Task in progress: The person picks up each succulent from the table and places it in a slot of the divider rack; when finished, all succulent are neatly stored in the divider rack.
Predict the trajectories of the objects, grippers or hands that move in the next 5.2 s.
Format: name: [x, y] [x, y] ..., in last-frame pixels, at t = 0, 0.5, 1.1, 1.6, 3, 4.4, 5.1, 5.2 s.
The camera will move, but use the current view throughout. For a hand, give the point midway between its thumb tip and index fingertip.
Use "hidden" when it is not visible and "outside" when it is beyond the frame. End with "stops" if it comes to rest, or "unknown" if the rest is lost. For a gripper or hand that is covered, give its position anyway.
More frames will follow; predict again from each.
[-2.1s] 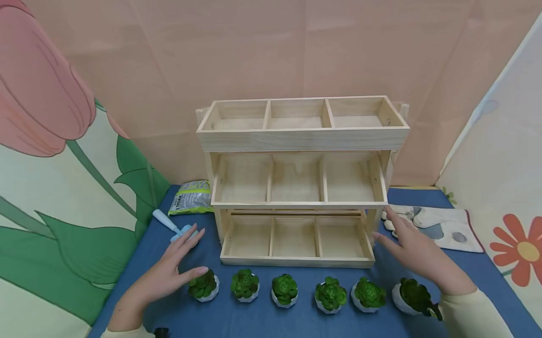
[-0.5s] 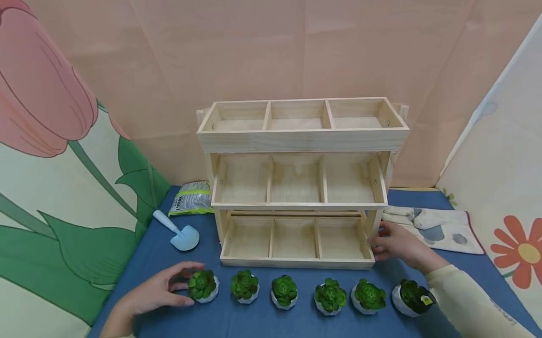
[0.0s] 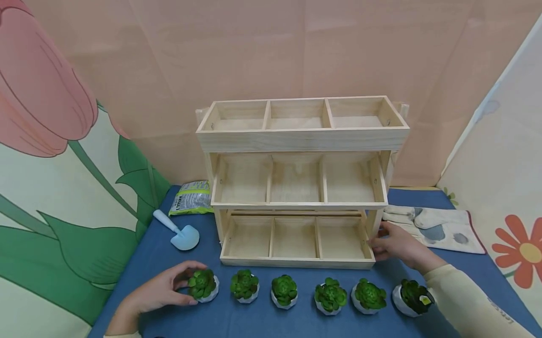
green succulent in white pot: [202, 285] [202, 285] [202, 285] [202, 286] [202, 276] [235, 237] [248, 236] [250, 236]
left hand: [198, 281] [199, 283] [200, 283] [200, 284] [199, 275] [231, 238] [246, 239] [248, 239]

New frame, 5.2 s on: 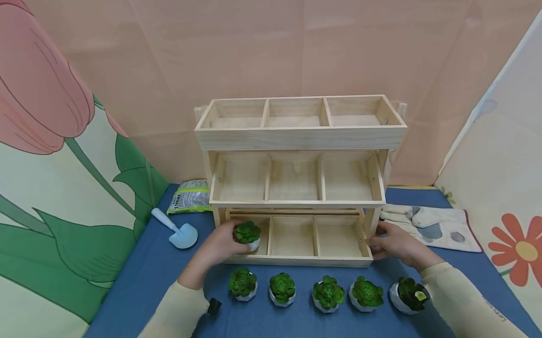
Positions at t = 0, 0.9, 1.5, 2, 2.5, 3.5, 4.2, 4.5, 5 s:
left hand: [246, 238] [250, 236] [245, 234] [235, 236] [232, 249] [228, 273] [235, 279] stops

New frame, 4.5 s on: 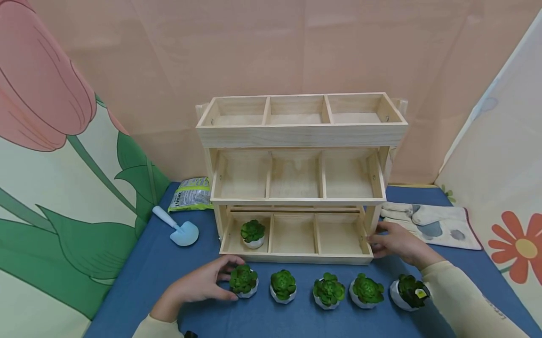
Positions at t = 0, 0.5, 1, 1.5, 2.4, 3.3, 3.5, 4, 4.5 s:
green succulent in white pot: [244, 281] [243, 281] [244, 281] [243, 281] [242, 279] [242, 262] [245, 258] [258, 245] [271, 239]
left hand: [238, 278] [239, 279] [240, 280] [241, 281] [238, 277] [239, 262] [241, 257] [252, 246] [265, 240]

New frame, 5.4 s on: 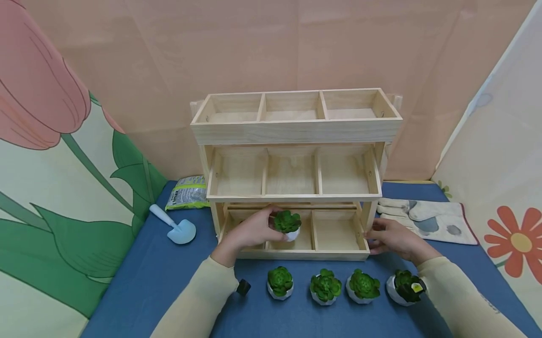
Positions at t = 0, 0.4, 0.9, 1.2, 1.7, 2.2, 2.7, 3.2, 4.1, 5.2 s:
green succulent in white pot: [288, 224] [293, 224] [297, 228] stops
left hand: [284, 225] [289, 225] [295, 228] [295, 230] [294, 229] [293, 223] [285, 230] [275, 251] [271, 271] [276, 281]

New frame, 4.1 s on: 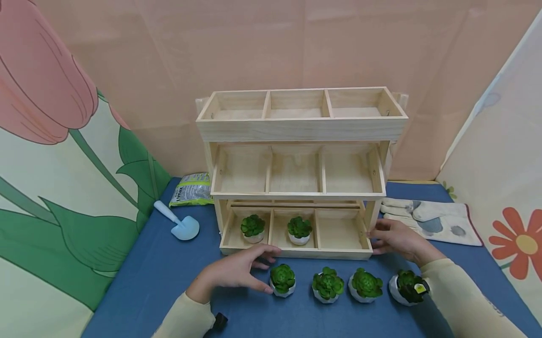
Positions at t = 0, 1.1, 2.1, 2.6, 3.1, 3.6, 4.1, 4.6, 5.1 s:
green succulent in white pot: [283, 280] [283, 280] [283, 280] [283, 280] [287, 276] [294, 260] [302, 246] [314, 235] [328, 225]
left hand: [274, 269] [279, 279] [279, 279] [280, 280] [283, 275] [291, 258] [298, 244] [311, 236] [323, 224]

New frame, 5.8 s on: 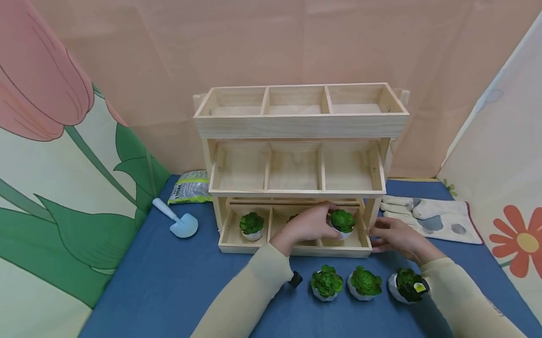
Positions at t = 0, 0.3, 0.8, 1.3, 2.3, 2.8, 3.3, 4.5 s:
left hand: [338, 222] [343, 224] [346, 226] [344, 227] [333, 224] [303, 213] [257, 219] [211, 227]

